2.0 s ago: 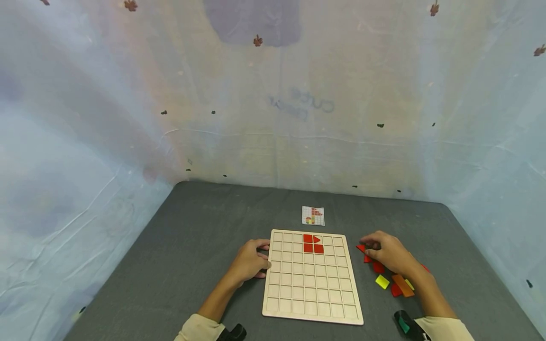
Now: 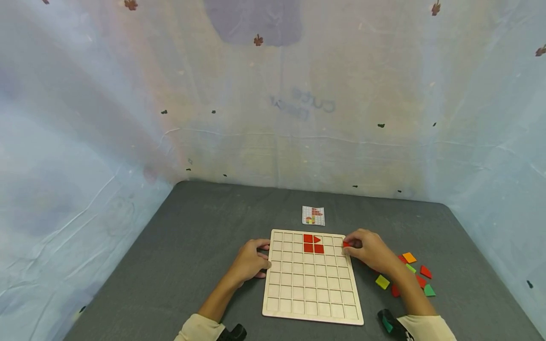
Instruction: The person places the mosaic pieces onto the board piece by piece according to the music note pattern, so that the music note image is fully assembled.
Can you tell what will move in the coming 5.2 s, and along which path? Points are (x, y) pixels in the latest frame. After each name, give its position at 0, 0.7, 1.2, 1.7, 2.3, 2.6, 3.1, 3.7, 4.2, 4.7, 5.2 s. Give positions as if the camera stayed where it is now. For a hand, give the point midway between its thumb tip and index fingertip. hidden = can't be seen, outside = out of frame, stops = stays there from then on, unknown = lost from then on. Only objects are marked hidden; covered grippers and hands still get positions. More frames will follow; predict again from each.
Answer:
red triangle tile: (346, 244) (331, 244) (329, 247) stops
right hand: (341, 248) (326, 250) (323, 251) (327, 252) (325, 251) (328, 250) (340, 249) (353, 250) (369, 254) (375, 261) (377, 264)

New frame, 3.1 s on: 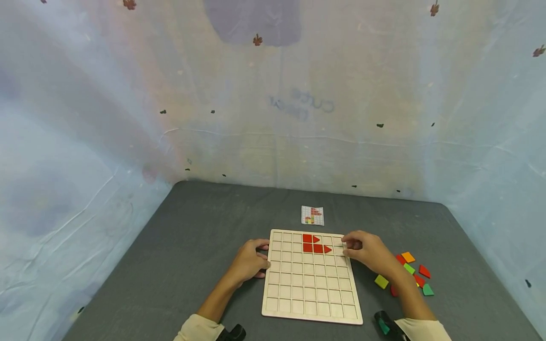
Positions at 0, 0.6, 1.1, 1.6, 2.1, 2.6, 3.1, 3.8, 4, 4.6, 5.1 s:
red square tile: hidden (377, 268) (377, 268) (377, 268) (376, 261) (374, 258) (370, 253) (353, 249) (348, 248) (331, 245) (315, 250)
right hand: (339, 249) (352, 250) (368, 254) (374, 261) (376, 263) (374, 261) (369, 257) (352, 252) (347, 251) (330, 248) (314, 254)

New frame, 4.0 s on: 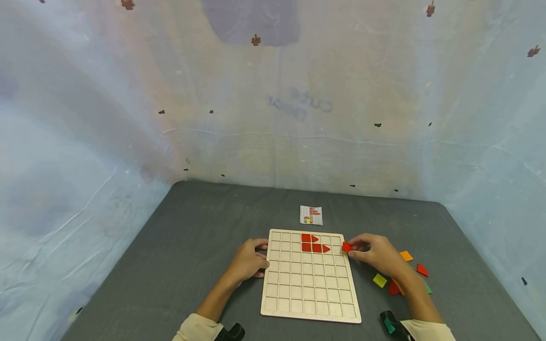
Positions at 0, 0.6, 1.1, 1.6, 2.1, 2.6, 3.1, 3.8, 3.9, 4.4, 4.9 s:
red square tile: (346, 247) (330, 244) (314, 250) (308, 255) stops
right hand: (346, 250) (329, 247) (313, 253) (307, 259) (306, 260) (306, 258) (326, 251) (362, 248) (365, 248) (383, 252) (393, 256)

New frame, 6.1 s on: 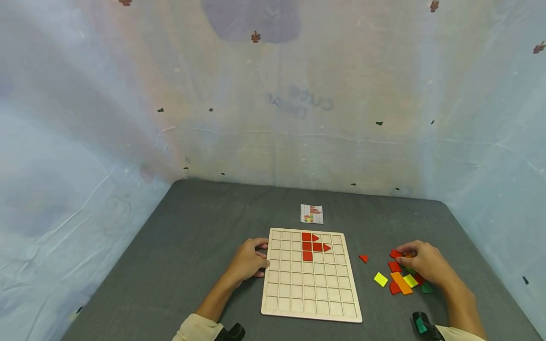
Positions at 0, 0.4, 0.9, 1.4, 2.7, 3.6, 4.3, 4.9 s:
red square tile: (396, 254) (394, 249) (382, 245) (367, 245) (329, 249) (318, 256) stops
right hand: (394, 257) (392, 253) (379, 250) (364, 250) (327, 252) (317, 259) (319, 258) (339, 253)

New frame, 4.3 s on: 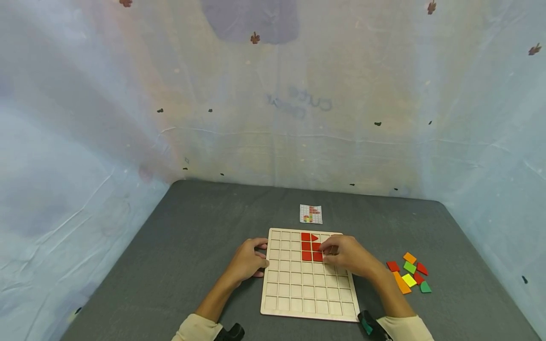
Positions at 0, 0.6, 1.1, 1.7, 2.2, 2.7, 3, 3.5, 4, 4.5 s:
red square tile: (392, 266) (392, 266) (392, 266) (392, 266) (392, 266) (392, 265) (390, 263) (389, 259) (382, 253) (368, 251)
right hand: (318, 257) (338, 252) (354, 254) (373, 255) (388, 258) (392, 265) (391, 265) (389, 262) (381, 258) (367, 256)

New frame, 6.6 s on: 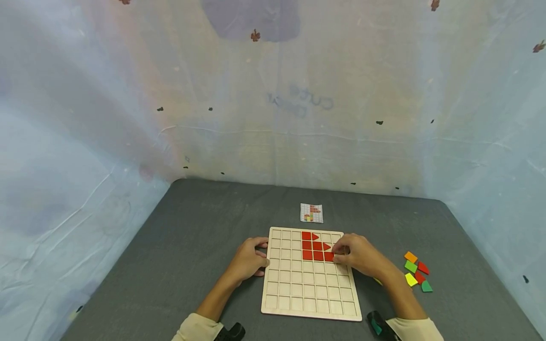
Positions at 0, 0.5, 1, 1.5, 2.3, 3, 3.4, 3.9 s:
red triangle tile: (364, 257) (364, 257) (364, 257) (364, 257) (364, 258) (363, 255) (360, 252) (351, 251)
right hand: (329, 259) (335, 250) (353, 246) (360, 252) (360, 262) (357, 260) (353, 255) (344, 254)

